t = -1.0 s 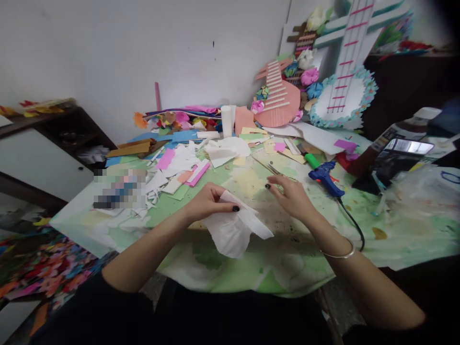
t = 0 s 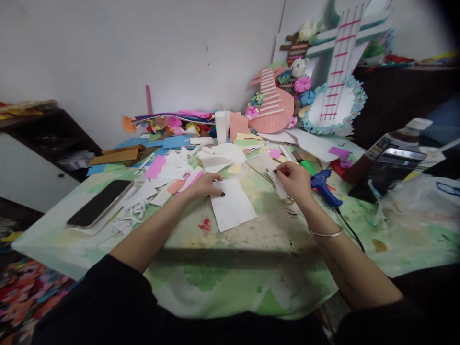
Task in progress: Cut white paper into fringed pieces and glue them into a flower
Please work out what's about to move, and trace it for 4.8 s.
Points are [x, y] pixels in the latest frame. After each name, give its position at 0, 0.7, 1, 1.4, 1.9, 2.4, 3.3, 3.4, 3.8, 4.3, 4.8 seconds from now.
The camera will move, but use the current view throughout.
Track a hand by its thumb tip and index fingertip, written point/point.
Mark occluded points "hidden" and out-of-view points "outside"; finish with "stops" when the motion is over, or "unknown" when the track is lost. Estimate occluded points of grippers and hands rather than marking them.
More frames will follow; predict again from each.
white paper sheet: [232, 204] [230, 199] [229, 199] [227, 194] stops
narrow white paper strip: [279, 185] [269, 177] stops
left hand: [225, 194]/[222, 187] [220, 186]/[217, 181] [226, 201]/[226, 191] [230, 217]/[232, 214] [227, 211]/[230, 214] [221, 210]/[220, 215] [219, 209]/[214, 216] stops
right hand: [278, 173]/[275, 171] [253, 200]/[246, 205] [254, 201]/[247, 205] [252, 202]/[249, 203] [252, 205]/[248, 205] [248, 201]/[250, 203] stops

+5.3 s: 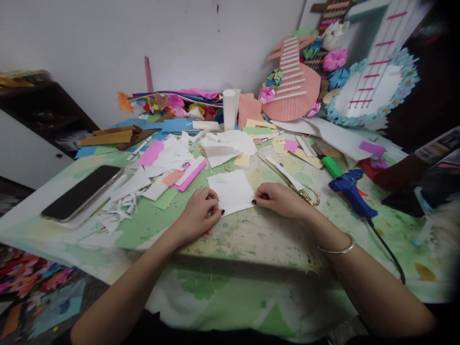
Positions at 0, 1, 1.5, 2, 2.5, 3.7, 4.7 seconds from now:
white paper sheet: [231, 193] [233, 189] [232, 190] [231, 194] [230, 190] [240, 183] [254, 186]
left hand: [220, 210]/[214, 218] [228, 216]/[244, 209] [221, 220]/[236, 212] [205, 226]/[219, 218] [217, 226]/[225, 219] [241, 194]/[244, 195] [242, 167]/[243, 170]
right hand: [258, 200]/[261, 204] [257, 202]/[255, 203] [244, 235]/[245, 210] [249, 234]/[252, 209] [250, 216]/[248, 212] [250, 192]/[245, 195] [280, 168]/[280, 171]

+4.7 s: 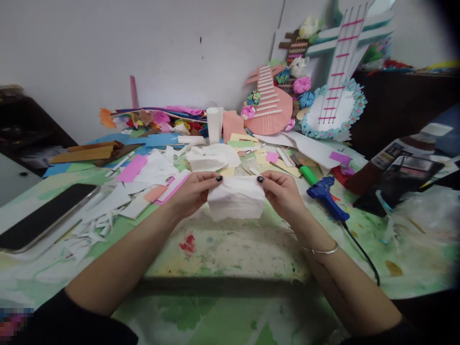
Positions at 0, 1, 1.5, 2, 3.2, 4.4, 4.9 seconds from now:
white paper sheet: [236, 197] [237, 227] [234, 226] [235, 227] [246, 199] [228, 222] [226, 224]
left hand: [223, 179]/[224, 182] [238, 202]/[237, 203] [232, 201]/[233, 199] [233, 200]/[234, 199] [214, 186]/[213, 189] [228, 206]/[230, 187] [228, 212]/[236, 188]
right hand: [258, 180]/[258, 182] [238, 199]/[238, 200] [251, 193]/[248, 194] [240, 198]/[239, 202] [263, 178]/[260, 178] [247, 195]/[245, 180] [286, 207]/[285, 201]

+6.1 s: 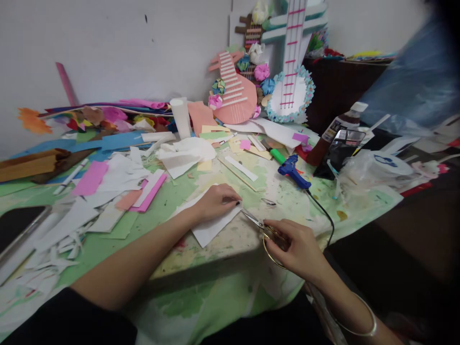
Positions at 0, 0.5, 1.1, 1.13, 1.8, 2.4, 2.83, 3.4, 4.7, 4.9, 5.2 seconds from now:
gold-handled scissors: [262, 226] [257, 221] [257, 221] [257, 221] [258, 219] [259, 212] [259, 215] [257, 219] [279, 207] [281, 205] [283, 209]
white paper sheet: [212, 224] [211, 224] [212, 222] [212, 221] [210, 221] [207, 227] [206, 234] [207, 242] [227, 216] stops
left hand: [238, 202]/[243, 203] [238, 203]/[243, 206] [236, 201]/[233, 205] [236, 201]/[233, 204] [237, 206]/[240, 201] [236, 210]/[232, 205] [234, 218]/[231, 214] [237, 226]/[232, 221] [223, 195]/[227, 188] [228, 195]/[230, 189] [229, 197]/[226, 193]
right hand: [269, 238]/[263, 225] [262, 231]/[257, 220] [261, 231]/[258, 217] [261, 231]/[258, 217] [263, 231]/[259, 215] [272, 222]/[263, 207] [274, 222]/[260, 209] [272, 224]/[259, 214] [289, 215]/[277, 204] [290, 212]/[278, 201] [287, 216]/[280, 199]

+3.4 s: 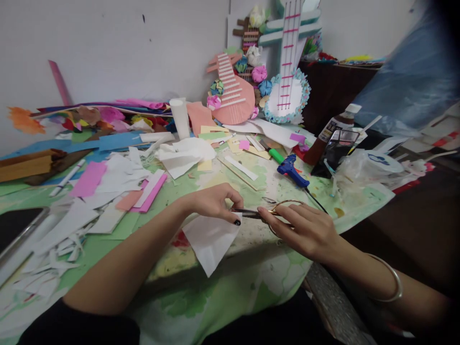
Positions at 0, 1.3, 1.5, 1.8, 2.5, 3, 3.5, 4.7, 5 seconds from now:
gold-handled scissors: [262, 215] [279, 204] [281, 202] [282, 206] [272, 234] [266, 231] [268, 224] [258, 217] [256, 215]
white paper sheet: [211, 240] [230, 214] [232, 212] [229, 212] [222, 202] [221, 207] [219, 201] [220, 210] [220, 210]
left hand: [240, 223]/[236, 218] [225, 194]/[229, 186] [230, 194]/[232, 188] [232, 195]/[228, 191] [221, 198]/[217, 199] [219, 199]/[217, 199] [217, 200]/[217, 197] [218, 205]/[224, 200] [219, 205]/[225, 200]
right hand: [274, 221]/[262, 211] [290, 212]/[279, 201] [291, 209]/[280, 198] [288, 213]/[281, 196] [292, 243]/[258, 250] [284, 242]/[254, 244] [288, 236]/[254, 238] [267, 225]/[259, 219] [265, 223]/[258, 219]

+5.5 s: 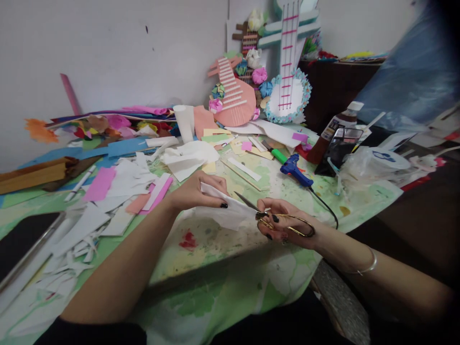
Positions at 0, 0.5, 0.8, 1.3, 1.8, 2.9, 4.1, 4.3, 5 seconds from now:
gold-handled scissors: [262, 215] [261, 215] [261, 215] [261, 213] [259, 211] [261, 215] [256, 210] [257, 210] [253, 210]
left hand: [225, 206]/[230, 202] [225, 204]/[228, 201] [226, 203]/[228, 201] [228, 204]/[229, 202] [228, 205]/[232, 201] [230, 207]/[230, 206] [237, 210]/[235, 206] [237, 210]/[236, 206] [239, 213]/[241, 208]
right hand: [273, 223]/[264, 217] [272, 221]/[268, 218] [273, 223]/[268, 218] [269, 220]/[263, 216] [268, 219]/[258, 216] [269, 221]/[264, 216] [261, 215]/[259, 217] [261, 218]/[260, 217] [254, 214]/[250, 216]

